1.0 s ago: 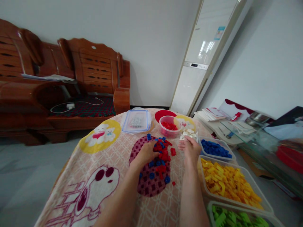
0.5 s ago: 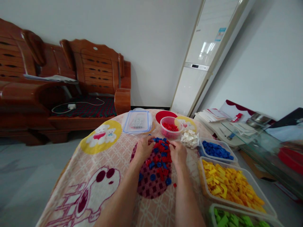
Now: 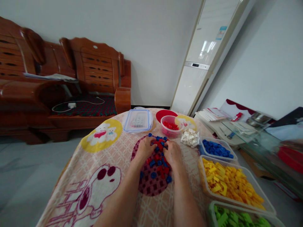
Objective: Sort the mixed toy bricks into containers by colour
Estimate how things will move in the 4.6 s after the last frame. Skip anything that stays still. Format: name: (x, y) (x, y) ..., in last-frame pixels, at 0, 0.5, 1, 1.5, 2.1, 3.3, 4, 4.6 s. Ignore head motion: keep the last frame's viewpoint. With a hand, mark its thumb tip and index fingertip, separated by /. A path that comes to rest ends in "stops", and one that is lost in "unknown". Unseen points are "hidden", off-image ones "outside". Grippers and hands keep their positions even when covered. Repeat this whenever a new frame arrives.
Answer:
pile of red and blue toy bricks: (159, 159) (159, 159) (159, 159) (159, 159) (159, 159) (162, 151) (159, 146) (160, 147)
small blue toy brick: (165, 146) (182, 147) (201, 149) hidden hidden hidden hidden hidden
left hand: (155, 145)/(156, 140) (156, 143)/(156, 140) (153, 142)/(155, 139) (142, 140)/(144, 141) (160, 149)/(160, 153) (161, 141)/(165, 138) (167, 161)/(172, 157) (148, 155)/(151, 142)
right hand: (166, 148)/(164, 146) (205, 143)/(205, 145) (210, 143)/(215, 145) (171, 148)/(172, 153) (175, 143)/(173, 145) (179, 142)/(175, 145) (178, 143)/(175, 146) (174, 149)/(171, 150)

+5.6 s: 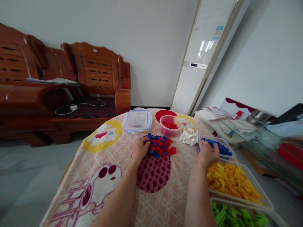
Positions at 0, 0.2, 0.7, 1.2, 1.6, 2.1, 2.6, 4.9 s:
right hand: (205, 140)/(214, 141) (199, 139)/(205, 136) (160, 149)/(161, 150) (163, 148)/(163, 151) (174, 132)/(176, 126) (191, 136)/(190, 133) (191, 128)/(190, 126) unknown

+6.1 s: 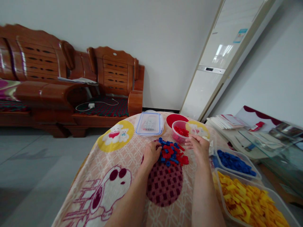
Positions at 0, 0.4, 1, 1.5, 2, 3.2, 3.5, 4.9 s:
right hand: (189, 137)/(188, 136) (182, 149)/(184, 156) (180, 145)/(182, 150) (189, 137)/(189, 136) (170, 152)/(174, 156) (168, 159)/(168, 157) (168, 157)/(168, 156) (165, 156)/(162, 155)

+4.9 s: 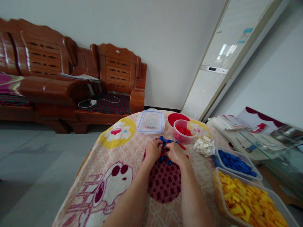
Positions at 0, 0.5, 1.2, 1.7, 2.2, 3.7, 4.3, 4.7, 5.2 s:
small red toy brick: (165, 151) (181, 136) hidden hidden hidden hidden hidden hidden hidden
left hand: (160, 145)/(163, 144) (161, 145)/(163, 143) (159, 146)/(163, 144) (158, 145)/(162, 144) (170, 145)/(170, 141) (162, 145)/(163, 141) stops
right hand: (167, 154)/(163, 152) (179, 138)/(180, 134) (166, 151)/(167, 153) (165, 154)/(166, 155) (173, 142)/(173, 143) (186, 148)/(183, 148) (184, 146)/(182, 149) (190, 136)/(191, 135) (182, 144)/(180, 147)

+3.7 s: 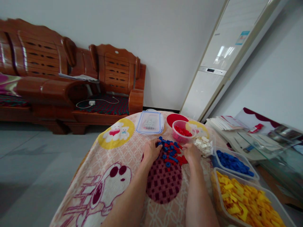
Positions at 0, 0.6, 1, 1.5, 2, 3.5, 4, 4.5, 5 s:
right hand: (184, 148)/(182, 149) (183, 146)/(181, 149) (189, 137)/(190, 135) (181, 145)/(179, 147) (177, 149)/(178, 151) (175, 151)/(174, 150) (182, 138)/(183, 136) (185, 137)/(184, 137) (173, 154)/(176, 157)

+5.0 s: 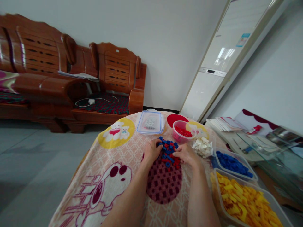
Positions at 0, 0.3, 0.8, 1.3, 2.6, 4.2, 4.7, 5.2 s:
right hand: (173, 154)/(176, 157) (175, 156)/(176, 157) (183, 138)/(184, 137) (183, 138)/(182, 138) (179, 136)/(177, 134) (171, 145)/(170, 147) (189, 135)/(190, 134) (175, 155)/(180, 159)

